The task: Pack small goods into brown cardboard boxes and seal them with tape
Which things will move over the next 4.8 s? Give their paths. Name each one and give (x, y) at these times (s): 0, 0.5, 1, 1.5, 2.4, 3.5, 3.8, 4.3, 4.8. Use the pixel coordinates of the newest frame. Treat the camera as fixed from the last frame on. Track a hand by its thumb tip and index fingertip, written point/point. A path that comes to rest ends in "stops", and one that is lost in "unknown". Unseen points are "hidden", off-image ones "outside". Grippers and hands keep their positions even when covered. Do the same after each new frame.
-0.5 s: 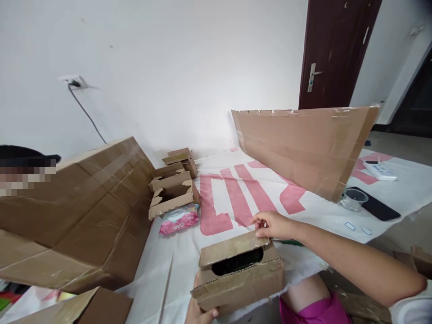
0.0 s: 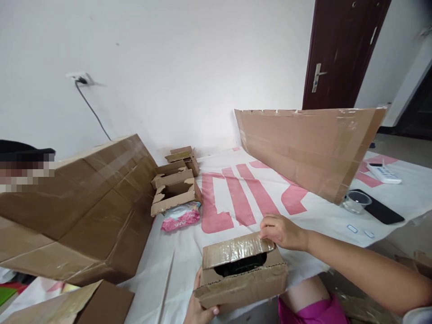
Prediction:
left hand: (214, 308)/(209, 264) (215, 312)/(210, 264) (215, 317)/(210, 263) (216, 308)/(215, 269) (218, 306)/(216, 273) (264, 271)/(268, 281) (263, 275)/(264, 258) (267, 279)/(263, 251) (264, 278)/(260, 254)
right hand: (262, 235)/(261, 242) (276, 242)/(276, 245) (285, 242)/(284, 244) (320, 228)/(323, 232) (273, 252)/(269, 250) (277, 271)/(270, 255) (276, 259)/(275, 270) (312, 254)/(310, 246) (330, 227)/(328, 227)

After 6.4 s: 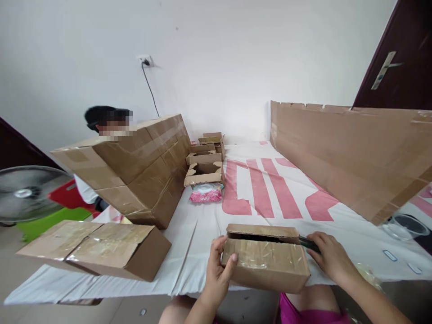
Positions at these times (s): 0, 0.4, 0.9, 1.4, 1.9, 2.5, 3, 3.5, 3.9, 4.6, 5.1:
small brown cardboard box: (265, 257) (266, 258) (266, 258) (264, 258) (264, 259) (263, 258) (262, 256) (260, 252) (261, 252) (260, 252) (257, 249)
green utility knife: (308, 243) (308, 236) (298, 265) (296, 271) (297, 279) (297, 289) (295, 291) (289, 288) (293, 287) (287, 284) (284, 275)
left hand: (232, 254)/(228, 241) (231, 258)/(234, 254) stops
right hand: (311, 245)/(307, 240) (324, 245)/(312, 234) (333, 274)/(303, 262) (329, 284)/(302, 265) (330, 296)/(302, 274) (320, 304)/(296, 281) (316, 309)/(295, 281) (301, 302)/(289, 277) (308, 310)/(289, 277) (299, 300)/(287, 276) (290, 290)/(283, 267)

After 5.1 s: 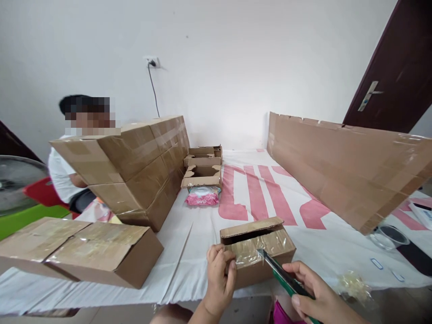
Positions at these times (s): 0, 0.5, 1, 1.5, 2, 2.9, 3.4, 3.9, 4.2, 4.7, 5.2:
green utility knife: (285, 277) (291, 277) (319, 247) (340, 259) stops
left hand: (231, 261)/(235, 260) (231, 261)/(235, 260) (232, 259)/(235, 259) (232, 258)/(235, 258) (231, 258)/(235, 260) (230, 260)/(227, 246) (230, 259)/(217, 238) (237, 266)/(227, 243) unknown
right hand: (290, 294)/(281, 271) (299, 303)/(285, 273) (321, 252)/(319, 245) (270, 267)/(259, 272) (264, 254)/(262, 264) (286, 204)/(286, 212) (269, 232)/(270, 239) (368, 259)/(357, 258) (358, 306)/(345, 285) (349, 262)/(347, 261) (285, 237)/(281, 234)

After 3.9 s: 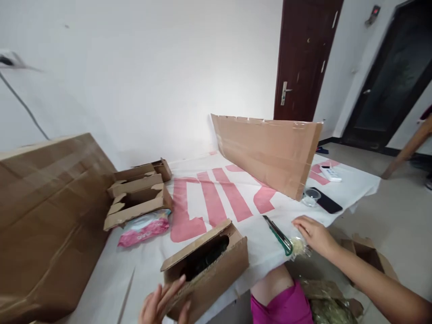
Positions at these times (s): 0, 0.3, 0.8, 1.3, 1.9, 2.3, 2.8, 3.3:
small brown cardboard box: (208, 272) (210, 271) (213, 269) (212, 272) (208, 272) (206, 267) (211, 266) (213, 265)
right hand: (295, 223)/(290, 226) (300, 262)/(291, 250) (289, 230)/(288, 229) (228, 240)/(224, 238) (225, 269)/(214, 237) (234, 296)/(219, 263) (233, 252)/(234, 242) (225, 260)/(212, 224)

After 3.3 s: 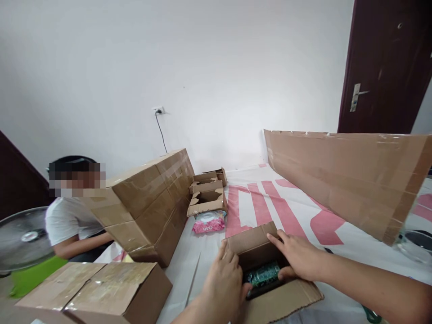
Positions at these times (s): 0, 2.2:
small brown cardboard box: (267, 279) (204, 204)
small green packet: (262, 275) (280, 274)
left hand: (249, 287)/(240, 277) (264, 276)/(264, 251)
right hand: (280, 280)/(267, 236) (293, 271)/(280, 249)

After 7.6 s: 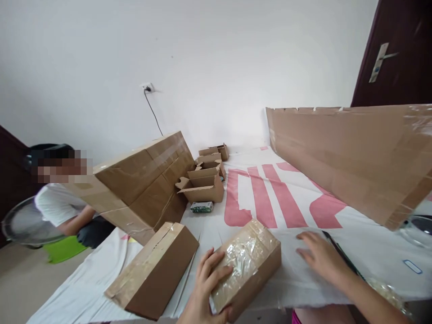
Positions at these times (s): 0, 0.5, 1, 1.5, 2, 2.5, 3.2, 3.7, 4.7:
green utility knife: (343, 257) (304, 228) (242, 237) (283, 227) (307, 238) (303, 246) stops
brown box with shiny tape: (244, 265) (253, 256) (251, 259) (254, 256) (254, 256) (252, 256) (250, 256) (251, 257) (252, 262)
left hand: (223, 297)/(227, 267) (223, 280)/(231, 266) (223, 283)/(232, 263) (225, 279)/(232, 261) (226, 276)/(229, 256) (217, 270)/(210, 250) (218, 271)/(220, 260) (217, 273)/(215, 257) (226, 291)/(226, 272)
right hand: (301, 250)/(296, 242) (307, 233)/(301, 222) (235, 250)/(222, 245) (266, 242)/(259, 243) (320, 240)/(298, 234) (293, 234)/(286, 230) (265, 277)/(261, 280) (271, 266)/(262, 249) (273, 296)/(265, 300)

